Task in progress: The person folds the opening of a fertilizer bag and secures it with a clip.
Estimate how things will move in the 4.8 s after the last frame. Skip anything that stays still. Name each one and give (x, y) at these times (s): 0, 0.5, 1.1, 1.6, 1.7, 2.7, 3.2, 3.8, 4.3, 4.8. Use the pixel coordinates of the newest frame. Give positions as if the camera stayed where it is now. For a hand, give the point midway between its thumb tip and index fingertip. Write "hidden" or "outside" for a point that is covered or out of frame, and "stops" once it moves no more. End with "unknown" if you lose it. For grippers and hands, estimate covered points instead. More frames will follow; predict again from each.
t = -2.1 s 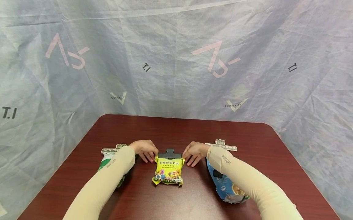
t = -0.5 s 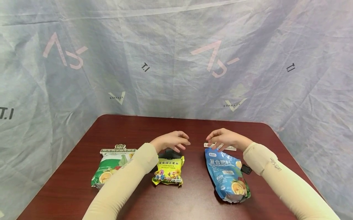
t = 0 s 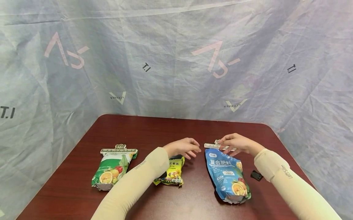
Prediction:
blue fertilizer bag: (226, 175) (226, 175) (226, 175) (227, 175) (228, 175) (228, 175) (227, 175) (223, 172) (218, 168) (214, 164)
left hand: (201, 149) (207, 159) (212, 160) (210, 160) (210, 160) (211, 162) (209, 162) (206, 157) (203, 152) (200, 147)
right hand: (221, 144) (230, 147) (238, 155) (235, 160) (235, 161) (233, 160) (232, 158) (231, 152) (228, 149) (226, 146)

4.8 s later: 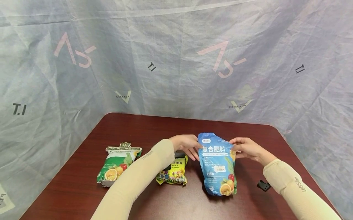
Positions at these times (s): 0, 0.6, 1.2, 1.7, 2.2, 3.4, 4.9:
blue fertilizer bag: (217, 165) (212, 161) (208, 157) (204, 155) (203, 155) (202, 156) (203, 158)
left hand: (204, 147) (199, 142) (195, 137) (194, 136) (192, 137) (190, 140) (195, 145)
right hand: (231, 147) (227, 144) (224, 142) (222, 141) (221, 143) (221, 145) (216, 144)

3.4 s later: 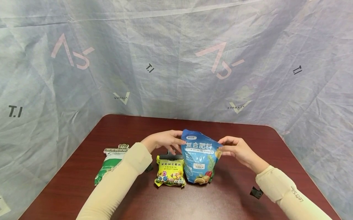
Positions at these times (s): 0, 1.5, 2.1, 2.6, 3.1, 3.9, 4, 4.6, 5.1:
left hand: (189, 141) (193, 146) (193, 147) (194, 146) (193, 146) (194, 144) (194, 143) (190, 132) (192, 139)

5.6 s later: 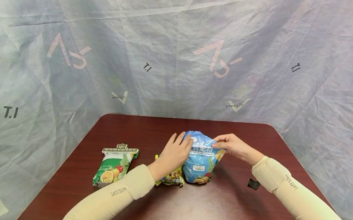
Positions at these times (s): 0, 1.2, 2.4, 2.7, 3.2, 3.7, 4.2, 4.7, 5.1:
blue fertilizer bag: (200, 158) (199, 160) (199, 163) stops

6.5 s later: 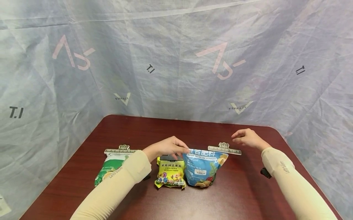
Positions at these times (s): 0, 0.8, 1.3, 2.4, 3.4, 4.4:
right hand: (233, 139) (224, 146) (222, 148) (224, 147) (223, 147) (225, 143)

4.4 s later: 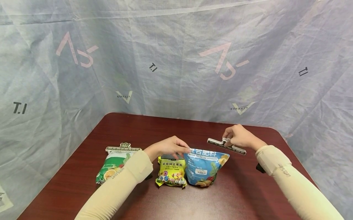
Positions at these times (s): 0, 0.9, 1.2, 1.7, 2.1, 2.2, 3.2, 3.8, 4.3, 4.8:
white piano-key clip: (226, 145) (220, 143) (219, 143) (216, 143) (212, 146) (211, 146) (207, 152) stops
right hand: (226, 143) (219, 140) (217, 140) (214, 140) (210, 143) (210, 143) (203, 148) stops

